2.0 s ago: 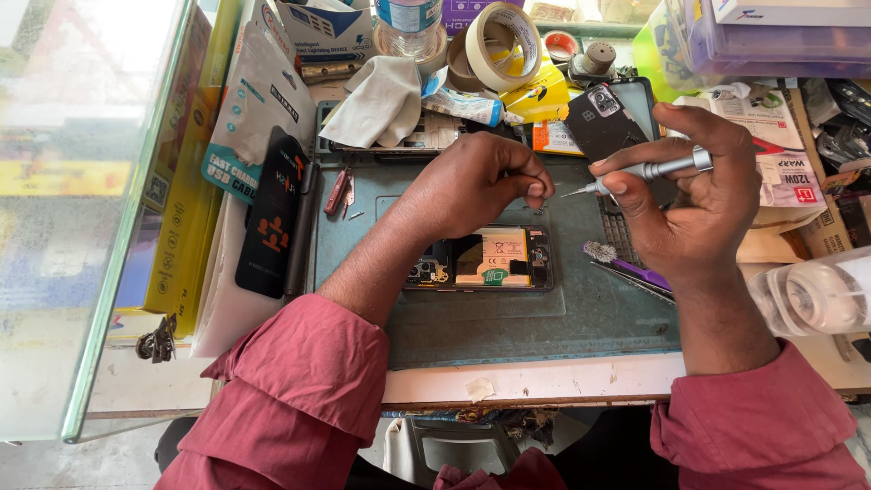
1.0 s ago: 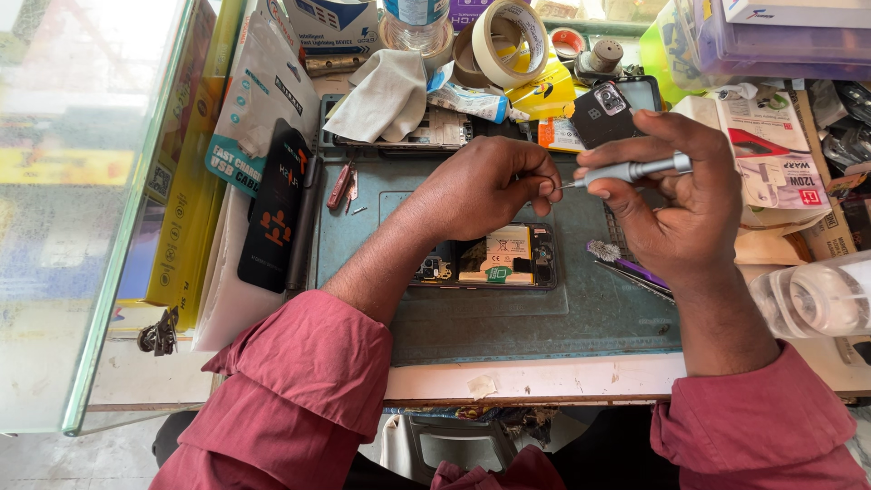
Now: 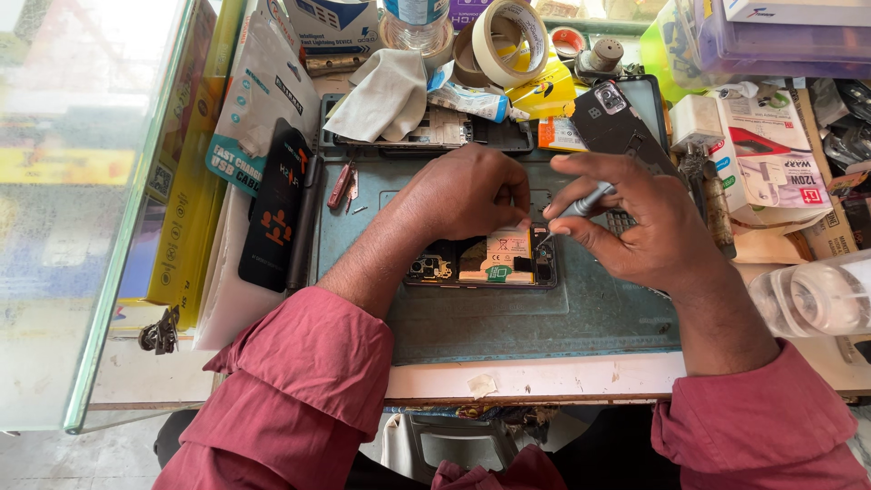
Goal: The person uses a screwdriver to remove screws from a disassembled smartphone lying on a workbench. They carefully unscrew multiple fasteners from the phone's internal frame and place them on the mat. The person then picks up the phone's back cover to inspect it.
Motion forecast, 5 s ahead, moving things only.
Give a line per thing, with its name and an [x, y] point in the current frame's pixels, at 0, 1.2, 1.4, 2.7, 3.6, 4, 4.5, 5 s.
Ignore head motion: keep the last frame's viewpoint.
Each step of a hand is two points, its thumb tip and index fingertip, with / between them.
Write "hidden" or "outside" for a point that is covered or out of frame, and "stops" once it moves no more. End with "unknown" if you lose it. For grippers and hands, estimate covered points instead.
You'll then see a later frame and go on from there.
silver precision screwdriver: [582, 204] [574, 209] [593, 193] [633, 169] stops
opened smartphone with exposed battery: [480, 256] [480, 255] [481, 256] [482, 253] [479, 252] [473, 250] [448, 260] [470, 260]
left hand: [518, 223]/[515, 209] [514, 232]/[509, 213] [514, 232]/[510, 213] [490, 292]/[508, 216] [487, 293]/[504, 220] [494, 281]/[529, 175] [483, 261]/[459, 174] [463, 256]/[457, 177]
right hand: [555, 226]/[559, 159] [547, 238]/[544, 178] [564, 208]/[574, 148] [595, 175]/[627, 118] stops

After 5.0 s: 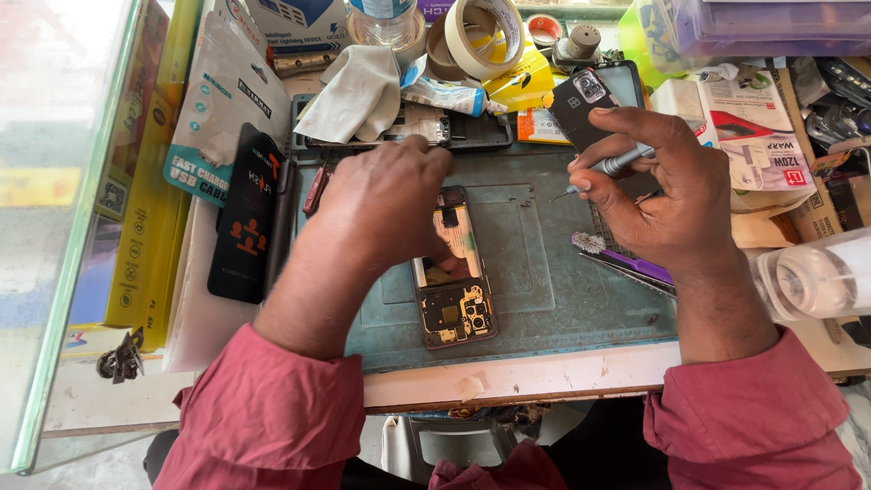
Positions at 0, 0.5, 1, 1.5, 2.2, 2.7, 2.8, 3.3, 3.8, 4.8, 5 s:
silver precision screwdriver: [611, 165] [609, 168] [608, 167] [598, 171] [549, 219] [541, 222] [542, 223] [548, 222] [560, 220] [543, 239] [546, 235]
opened smartphone with exposed battery: [450, 267] [453, 267] [478, 261] [460, 247] [446, 249] stops
left hand: [445, 261]/[434, 179] [425, 259]/[442, 194] [475, 309]/[475, 210] [461, 287]/[447, 208] [453, 288]/[451, 209] [451, 292]/[450, 208] stops
right hand: [574, 174]/[599, 111] [572, 179]/[595, 116] [570, 176]/[595, 112] [564, 191]/[590, 118] [518, 242]/[524, 187] [518, 253]/[514, 189] [528, 250]/[515, 191] [531, 259]/[514, 194] [535, 259]/[522, 193] [525, 268]/[507, 214] [529, 272]/[508, 212]

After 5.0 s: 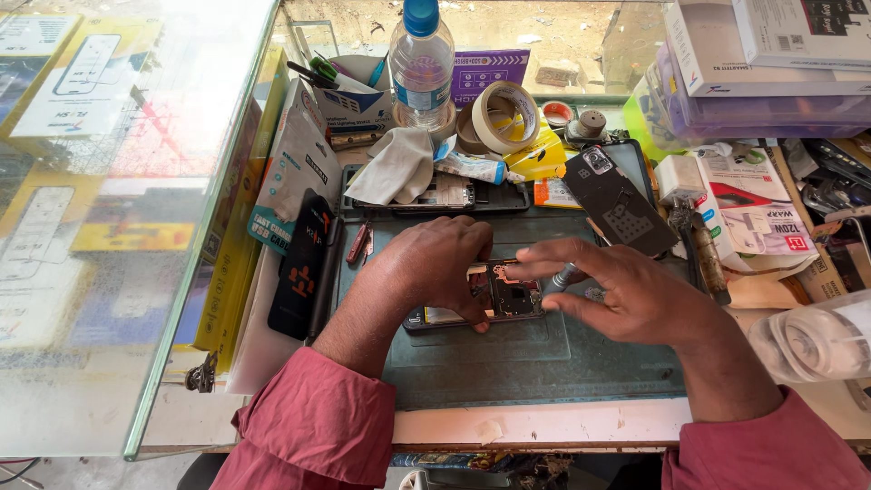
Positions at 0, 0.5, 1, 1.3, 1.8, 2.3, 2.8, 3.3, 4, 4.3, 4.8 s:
silver precision screwdriver: [561, 279] [559, 279] [572, 263] [611, 213] [583, 222] [582, 223] [600, 224] stops
opened smartphone with exposed battery: [475, 295] [475, 294] [474, 293] [474, 293] [472, 312] stops
left hand: [478, 332]/[477, 260] [477, 332]/[477, 258] [478, 331]/[478, 258] [483, 331]/[478, 259] [500, 319]/[485, 277] [504, 303]/[492, 262] [534, 265]/[521, 248] [533, 259]/[532, 249] [529, 257]/[538, 251] [527, 254]/[538, 252] [527, 262]/[540, 257]
right hand: [546, 311]/[527, 258] [542, 309]/[528, 259] [552, 291]/[543, 229] [583, 229]/[604, 160] [562, 236]/[568, 186] [562, 236]/[568, 191] [569, 234]/[598, 190] [569, 239]/[597, 193] [568, 239]/[597, 191] [569, 240]/[596, 188] [568, 243]/[601, 176]

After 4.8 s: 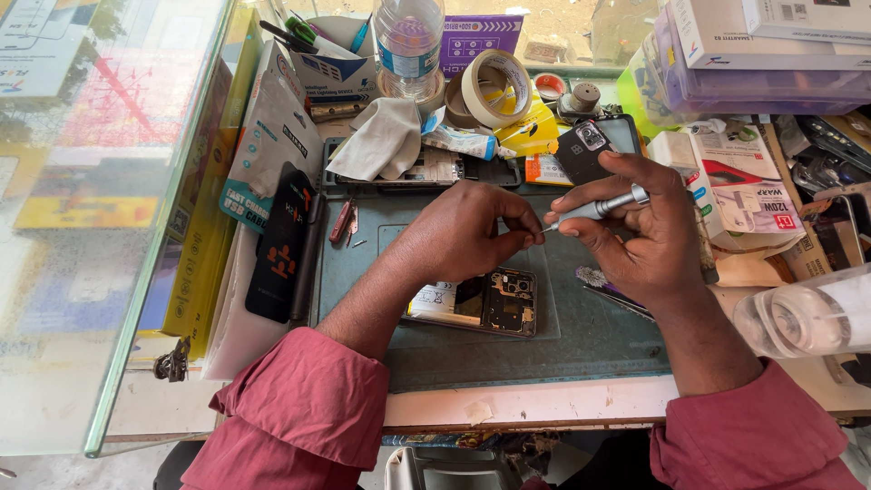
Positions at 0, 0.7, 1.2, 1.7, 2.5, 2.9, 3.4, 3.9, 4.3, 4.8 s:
silver precision screwdriver: [600, 208] [567, 253] [565, 236] [556, 244] [565, 234] [557, 239] [557, 238] [561, 233] [557, 237] [594, 193]
left hand: [522, 244]/[535, 239] [469, 341]/[483, 262] [471, 323]/[476, 248] [469, 324]/[475, 247] [470, 322]/[475, 248] [471, 322]/[477, 247] [472, 321]/[478, 247] [475, 317]/[481, 243] [473, 318]/[478, 244] [486, 315]/[478, 247]
right hand: [565, 224]/[603, 154] [537, 282]/[538, 223] [537, 256]/[546, 203] [527, 274]/[533, 214] [542, 254]/[536, 200] [538, 261]/[536, 198] [532, 258]/[525, 199] [542, 257]/[543, 204] [536, 257]/[532, 206] [568, 202]/[594, 138]

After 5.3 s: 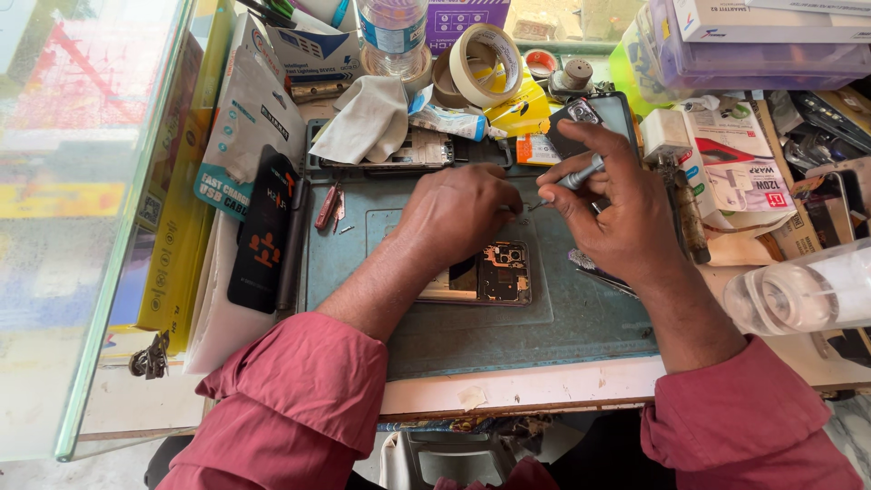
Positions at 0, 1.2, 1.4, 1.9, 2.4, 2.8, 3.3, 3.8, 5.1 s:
silver precision screwdriver: [573, 180] [585, 181] [583, 180] [582, 178] [550, 207] [519, 247] [505, 259] [512, 254] [518, 251]
left hand: [509, 216]/[513, 211] [514, 200]/[519, 203] [513, 198]/[519, 200] [518, 197]/[519, 196] [462, 263]/[450, 229] [456, 271]/[443, 237] stops
right hand: [547, 190]/[568, 124] [554, 189]/[590, 127] [556, 190]/[588, 124] [561, 192]/[589, 123] [526, 228]/[548, 162] [501, 271]/[502, 216] [505, 280]/[486, 231] [497, 278]/[485, 223] [511, 275]/[495, 201]

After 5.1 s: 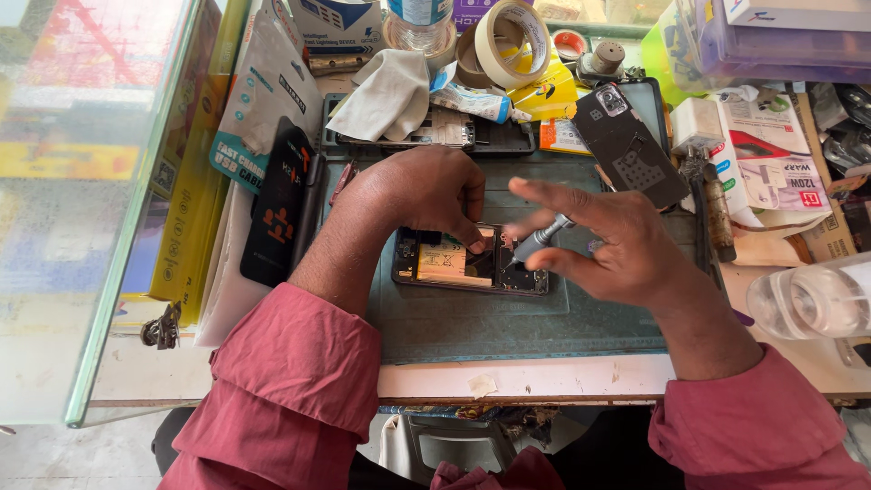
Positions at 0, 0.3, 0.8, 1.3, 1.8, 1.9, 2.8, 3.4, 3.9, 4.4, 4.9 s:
silver precision screwdriver: [539, 238] [539, 239] [538, 242] [537, 243] [622, 160] [626, 153] [591, 164] [607, 160] [611, 161] [608, 162] [604, 166]
left hand: [473, 255]/[462, 222] [471, 255]/[462, 222] [472, 255]/[463, 221] [472, 256]/[463, 219] [474, 257]/[465, 225] [475, 258]/[466, 228] [517, 224]/[515, 191] [519, 198]/[526, 188] [527, 199]/[525, 186] [520, 201]/[529, 191] [521, 210]/[531, 200]
right hand: [529, 262]/[518, 184] [530, 268]/[515, 186] [521, 270]/[505, 202] [523, 274]/[507, 207] [588, 163]/[642, 93] [592, 160]/[642, 88] [571, 173]/[597, 119] [587, 167]/[620, 122] [591, 168]/[624, 123] [584, 174]/[618, 110] [574, 181]/[614, 108]

